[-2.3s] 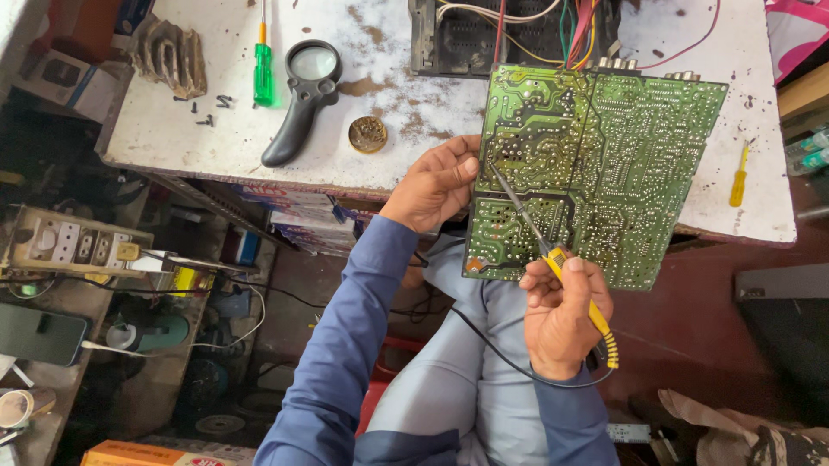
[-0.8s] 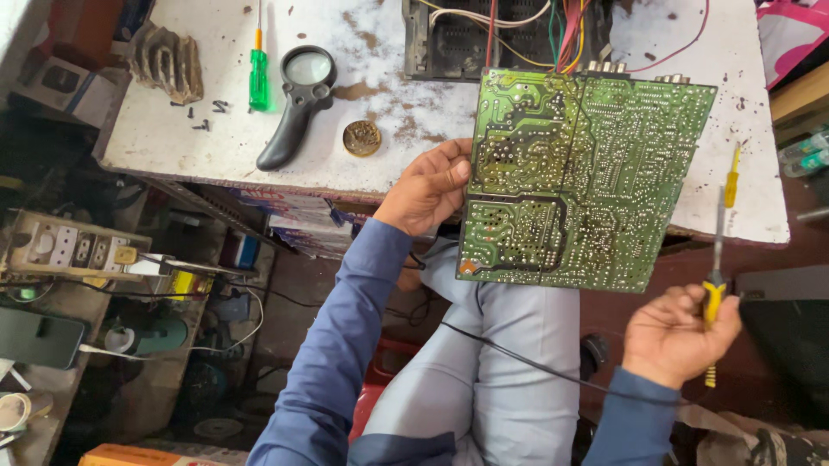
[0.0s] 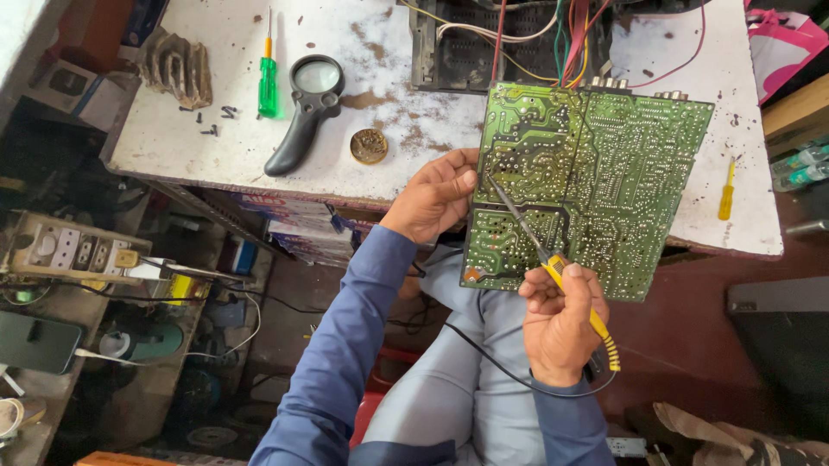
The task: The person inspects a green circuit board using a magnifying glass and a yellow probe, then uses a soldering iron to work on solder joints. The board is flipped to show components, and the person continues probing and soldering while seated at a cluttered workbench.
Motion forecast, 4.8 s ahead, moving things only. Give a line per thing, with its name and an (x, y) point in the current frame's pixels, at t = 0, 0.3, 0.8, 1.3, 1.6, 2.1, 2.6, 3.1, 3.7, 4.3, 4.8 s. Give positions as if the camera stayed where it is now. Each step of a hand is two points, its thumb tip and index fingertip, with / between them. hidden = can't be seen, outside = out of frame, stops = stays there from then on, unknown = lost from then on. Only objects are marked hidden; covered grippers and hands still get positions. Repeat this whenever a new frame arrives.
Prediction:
yellow soldering iron: (556, 269) (535, 276) (545, 275) (547, 271) (548, 271) (552, 267) (551, 265) (552, 263) (700, 290) (712, 294) (570, 256)
right hand: (575, 270)/(558, 267) (553, 283)/(539, 277) (564, 280)/(550, 274) (567, 274)/(549, 270) (567, 275)/(551, 270) (572, 268)/(552, 263) (570, 268)/(556, 264) (573, 264)/(556, 262) (723, 296)/(696, 291) (741, 304)/(709, 298) (590, 256)/(577, 254)

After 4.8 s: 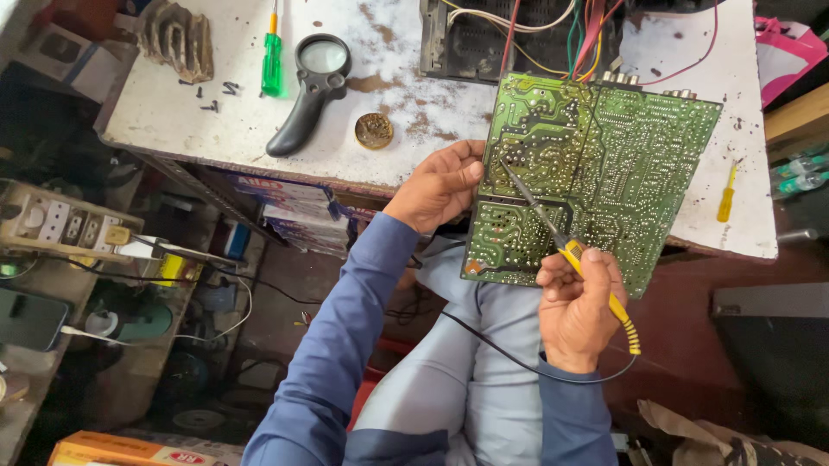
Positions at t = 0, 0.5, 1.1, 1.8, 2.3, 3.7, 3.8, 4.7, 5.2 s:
yellow soldering iron: (574, 254) (570, 254) (553, 261) (556, 260) (688, 292) (506, 297) (442, 306) (173, 98) (169, 100)
left hand: (482, 165)/(503, 148) (482, 164)/(503, 147) (481, 164)/(504, 147) (480, 165)/(503, 147) (478, 165)/(501, 151) (445, 273)/(450, 276) (439, 339)/(439, 322) (189, 117)/(172, 123) (293, 58)/(276, 51)
right hand: (595, 254)/(581, 252) (592, 254)/(574, 251) (572, 267)/(564, 261) (577, 259)/(564, 260) (710, 298)/(685, 292) (486, 312)/(491, 287) (431, 325)/(443, 287) (469, 309)/(463, 295) (494, 300)/(489, 285)

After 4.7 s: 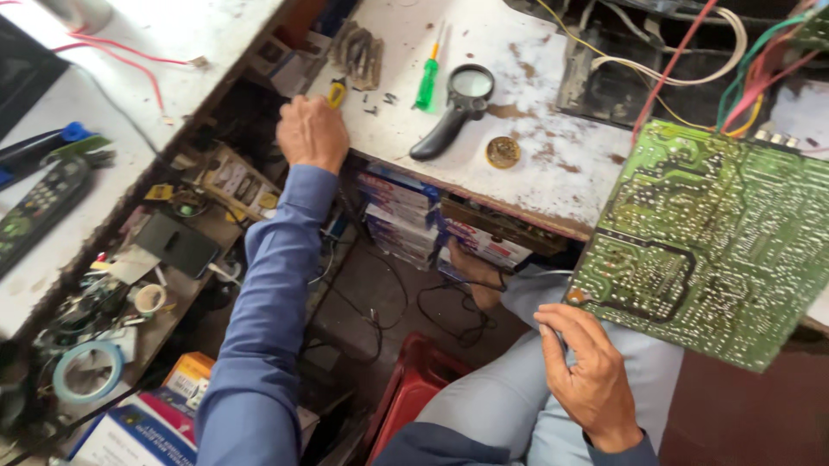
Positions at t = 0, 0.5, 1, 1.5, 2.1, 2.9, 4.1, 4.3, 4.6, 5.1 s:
green circuit board: (706, 242) (706, 242) (706, 242) (705, 248) (724, 290) (700, 291) (599, 275) (590, 283) (588, 296) (573, 277)
green-handled screwdriver: (431, 67) (433, 59) (576, 233) (827, 389) (776, 393) (758, 412) outside outside (501, 416) (509, 406)
left hand: (337, 111)/(323, 113) (429, 78)/(417, 70) (557, 274)/(544, 249) (582, 227)/(581, 195) (657, 311)/(643, 237) (637, 304)/(621, 235) (620, 286)/(646, 298) (566, 271)/(598, 282) (457, 266)/(517, 277) (494, 294)/(511, 271)
right hand: (544, 331)/(541, 316) (572, 328)/(570, 312) (570, 303)/(569, 265) (791, 369)/(798, 364) (750, 374)/(746, 373) (733, 392)/(730, 392) outside/(622, 432) (558, 444)/(556, 410) (497, 399)/(497, 376) (512, 417)/(503, 380)

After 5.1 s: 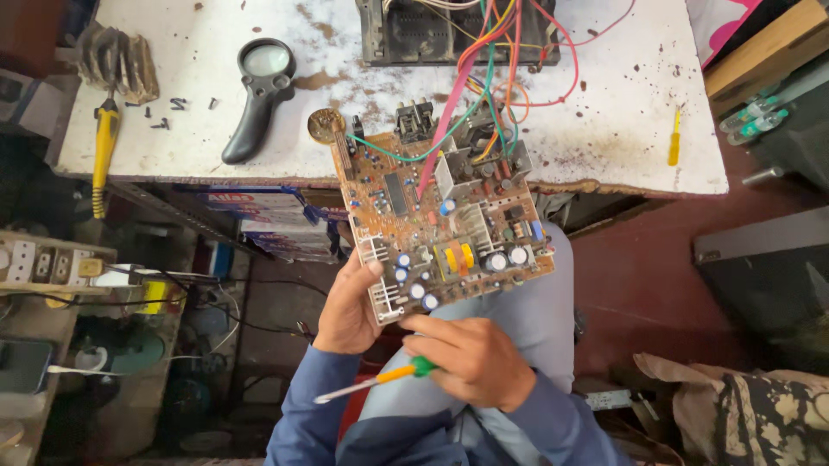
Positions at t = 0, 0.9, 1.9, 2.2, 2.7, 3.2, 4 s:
green circuit board: (440, 217) (435, 209) (432, 213) (435, 215) (437, 238) (528, 236) (562, 161)
green-handled screwdriver: (420, 368) (653, 264) (454, 200) (551, 275) (481, 365) (648, 329) (635, 280)
left hand: (378, 264)/(390, 234) (411, 289)/(394, 236) (412, 298)/(395, 248) (415, 298)/(398, 248) (451, 315)/(432, 254) (528, 335)/(512, 246) (454, 200)/(455, 163)
right hand: (438, 371)/(414, 342) (665, 258)/(711, 240) (434, 238)/(405, 194) (506, 275)/(516, 273) (435, 405)/(470, 291) (576, 328)/(629, 269) (667, 227)/(641, 232)

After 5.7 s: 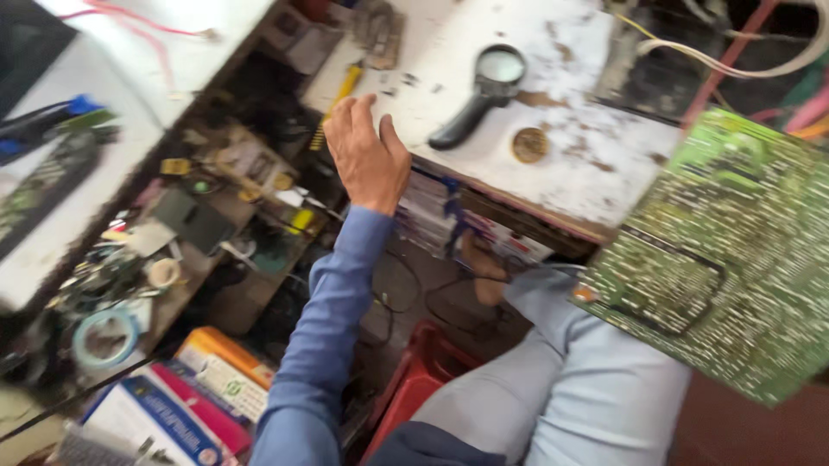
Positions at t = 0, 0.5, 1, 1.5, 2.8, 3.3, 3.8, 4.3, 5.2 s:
green circuit board: (725, 252) (725, 252) (725, 252) (725, 252) (770, 245) (768, 244) (768, 240) (768, 240) (778, 253)
yellow soldering iron: (352, 76) (351, 96) (649, 346) outside (725, 322) (722, 318) (714, 319) (712, 321) (724, 330)
black magnifying glass: (482, 95) (482, 95) (482, 95) (477, 98) (635, 281) stops
left hand: (387, 119)/(371, 96) (344, 137)/(331, 141) (511, 314)/(523, 298) (483, 122)/(455, 116) (630, 310)/(613, 282) (627, 312)/(613, 281) (628, 311)/(605, 286) (629, 312)/(607, 286) (632, 311)/(612, 281)

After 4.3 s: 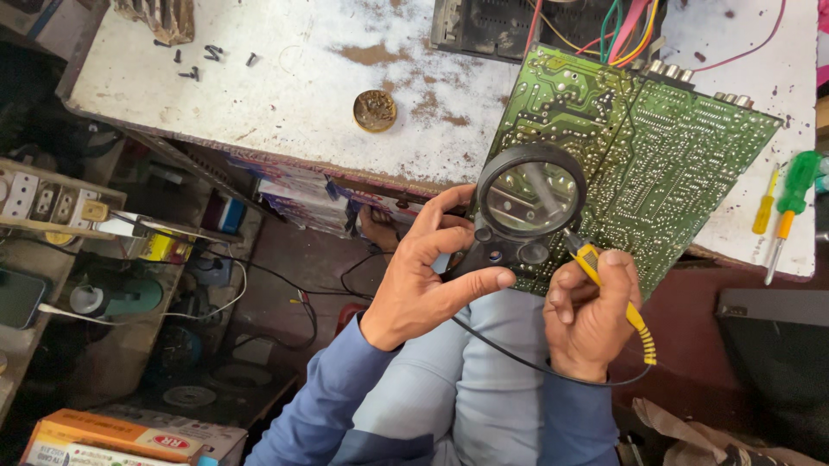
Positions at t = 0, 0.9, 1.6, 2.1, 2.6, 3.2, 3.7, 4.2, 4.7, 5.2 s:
green circuit board: (618, 173) (632, 184) (600, 186) (595, 179) (602, 188) (596, 184) (596, 180) (603, 196) (666, 211) (637, 210)
yellow soldering iron: (588, 259) (598, 265) outside outside outside (698, 305) (727, 310) (731, 317) (786, 381) (741, 348)
black magnifying glass: (509, 246) (515, 243) (460, 225) (440, 216) (434, 222) (468, 219) (432, 213) (464, 231) (487, 278) (501, 238)
left hand: (509, 287)/(486, 259) (513, 282)/(488, 253) (454, 261)/(456, 230) (429, 240)/(435, 232) (423, 249)/(426, 244) (453, 239)/(463, 231) (425, 233)/(438, 217) (473, 262)/(475, 265) (489, 305)/(486, 283) (500, 262)/(490, 251)
right hand: (616, 258)/(596, 262) (630, 269)/(616, 267) outside outside outside (710, 322)/(713, 307) (754, 335)/(737, 308) (748, 339)/(743, 328) (813, 418)/(762, 388) (767, 360)/(757, 355)

